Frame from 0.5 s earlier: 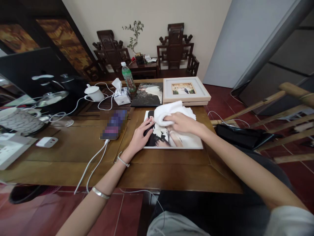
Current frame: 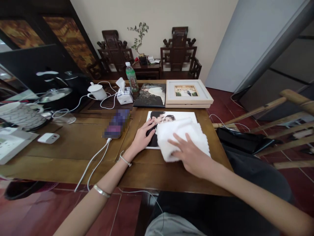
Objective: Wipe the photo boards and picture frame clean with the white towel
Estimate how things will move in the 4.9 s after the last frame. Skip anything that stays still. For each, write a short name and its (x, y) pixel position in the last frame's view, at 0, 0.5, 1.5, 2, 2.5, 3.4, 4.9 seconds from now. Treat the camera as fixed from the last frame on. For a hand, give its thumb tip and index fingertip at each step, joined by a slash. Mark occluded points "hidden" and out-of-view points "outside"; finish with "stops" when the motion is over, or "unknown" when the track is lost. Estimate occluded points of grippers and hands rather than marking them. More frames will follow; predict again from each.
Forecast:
white towel: (183, 138) (192, 127) (195, 129) (166, 137) (181, 118) (194, 116) (194, 154)
left hand: (156, 129)/(158, 122) (155, 129)/(158, 122) (155, 129)/(157, 119) (147, 126)/(150, 114) (158, 132)/(157, 120) stops
right hand: (188, 157)/(171, 156) (203, 141)/(187, 136) (201, 140)/(184, 134) (165, 152)/(152, 154) (182, 128)/(169, 126) (199, 122)/(185, 118) (205, 173)/(186, 174)

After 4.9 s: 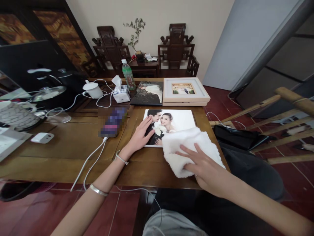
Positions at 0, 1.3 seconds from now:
white towel: (190, 151) (181, 148)
right hand: (201, 169)/(183, 170) (186, 166)/(170, 166)

